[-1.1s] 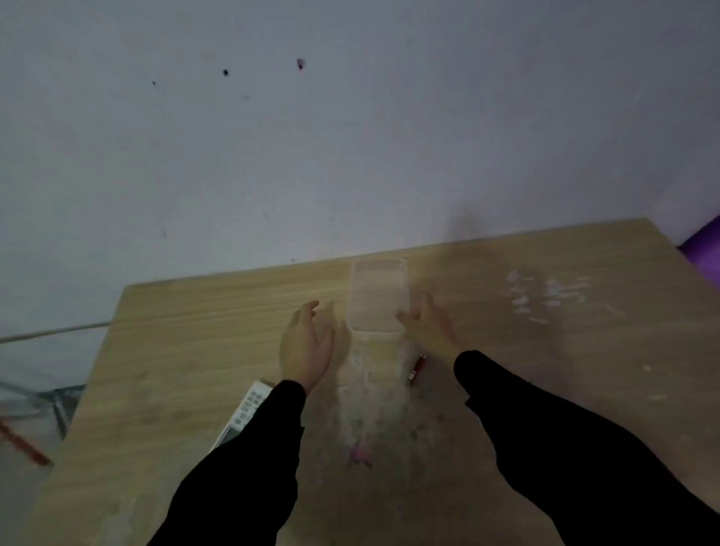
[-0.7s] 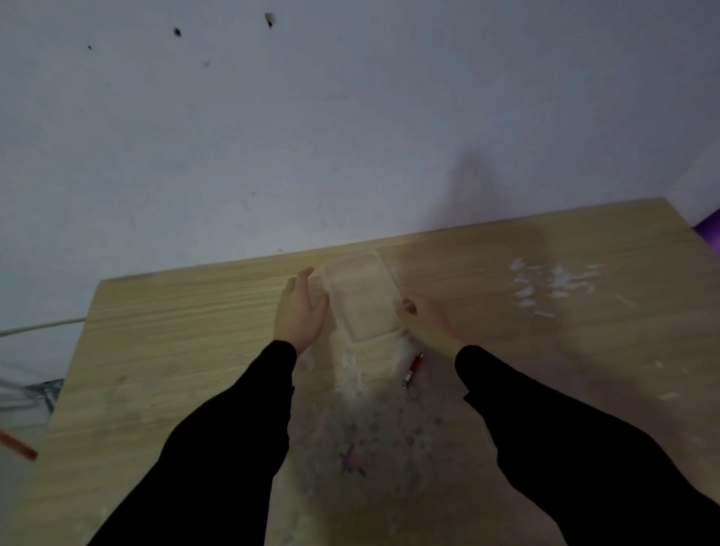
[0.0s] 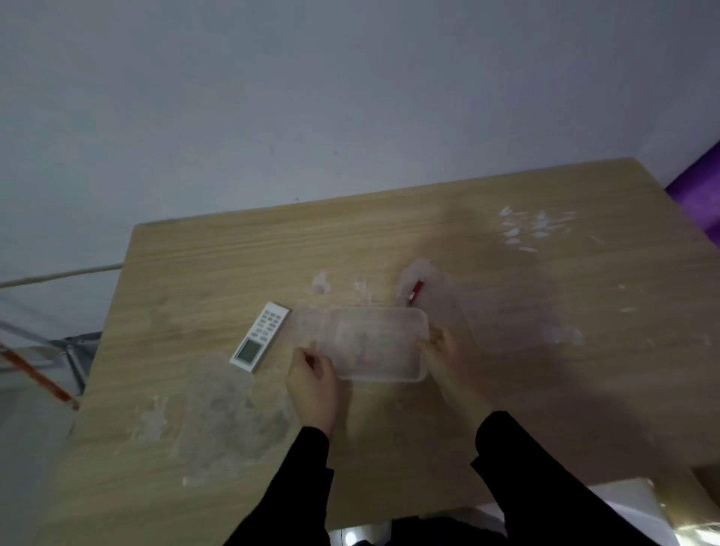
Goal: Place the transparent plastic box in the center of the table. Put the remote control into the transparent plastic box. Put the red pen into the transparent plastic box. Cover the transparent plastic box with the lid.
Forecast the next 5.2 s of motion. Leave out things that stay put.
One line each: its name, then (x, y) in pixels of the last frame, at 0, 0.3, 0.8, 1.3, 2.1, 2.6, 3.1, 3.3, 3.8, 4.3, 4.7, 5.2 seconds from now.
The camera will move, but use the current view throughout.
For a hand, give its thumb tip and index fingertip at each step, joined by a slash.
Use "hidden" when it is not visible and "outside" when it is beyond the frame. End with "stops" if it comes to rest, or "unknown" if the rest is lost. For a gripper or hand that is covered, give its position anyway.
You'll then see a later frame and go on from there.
transparent plastic box: (372, 343) (385, 363) stops
white remote control: (260, 335) (260, 335) (264, 331) (300, 319) (379, 352) stops
red pen: (415, 293) (415, 293) (415, 293) (415, 293) (415, 293) (416, 291) (379, 300) (375, 336) (377, 379) (376, 385) (375, 393) (375, 393)
transparent plastic lid: (512, 319) (512, 319) (512, 319) (512, 319) (512, 319) (512, 319) (512, 319) (512, 319) (512, 319) (512, 319) (518, 312) (424, 284)
left hand: (320, 354)/(321, 363) (341, 388)/(339, 391) (271, 358)/(246, 340) (291, 353)/(283, 338) (355, 371)/(359, 344) (363, 371)/(363, 347) (362, 330)/(363, 301) (369, 341)/(371, 327) (367, 382)/(368, 376) (369, 380)/(369, 379) (367, 365)/(368, 362) (364, 329)/(354, 318)
right hand: (416, 339)/(418, 327) (435, 357)/(426, 342) (429, 352)/(425, 349) (438, 355)/(434, 347) (437, 356)/(432, 347) (409, 302)/(419, 307) (389, 306)/(390, 305) (385, 335)/(387, 334) (411, 376)/(407, 378) (413, 369)/(410, 370) (489, 351)/(493, 345) (482, 287)/(481, 293)

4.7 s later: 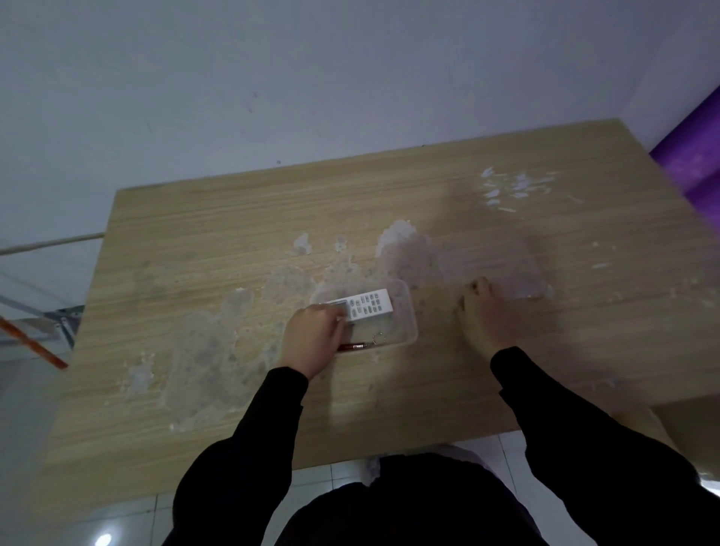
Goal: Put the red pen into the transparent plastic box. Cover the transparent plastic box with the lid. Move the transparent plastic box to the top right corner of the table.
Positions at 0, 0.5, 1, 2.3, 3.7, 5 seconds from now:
transparent plastic box: (367, 317) (367, 317) (367, 317) (367, 317) (355, 315) (571, 158)
white remote control: (359, 306) (359, 306) (359, 306) (359, 306) (359, 306) (566, 150)
red pen: (354, 347) (354, 347) (354, 347) (354, 347) (354, 347) (556, 182)
transparent plastic lid: (492, 267) (395, 235) (366, 310) (360, 315) (355, 312) (569, 157)
left hand: (342, 317)/(344, 315) (339, 281)/(330, 272) (322, 326)/(318, 306) (349, 317)/(327, 285) (335, 306)/(324, 282) (539, 166)/(526, 177)
right hand: (464, 306)/(468, 301) (451, 237)/(449, 242) (419, 323)/(421, 309) (369, 314)/(388, 277) (383, 304)/(384, 276) (611, 152)/(596, 162)

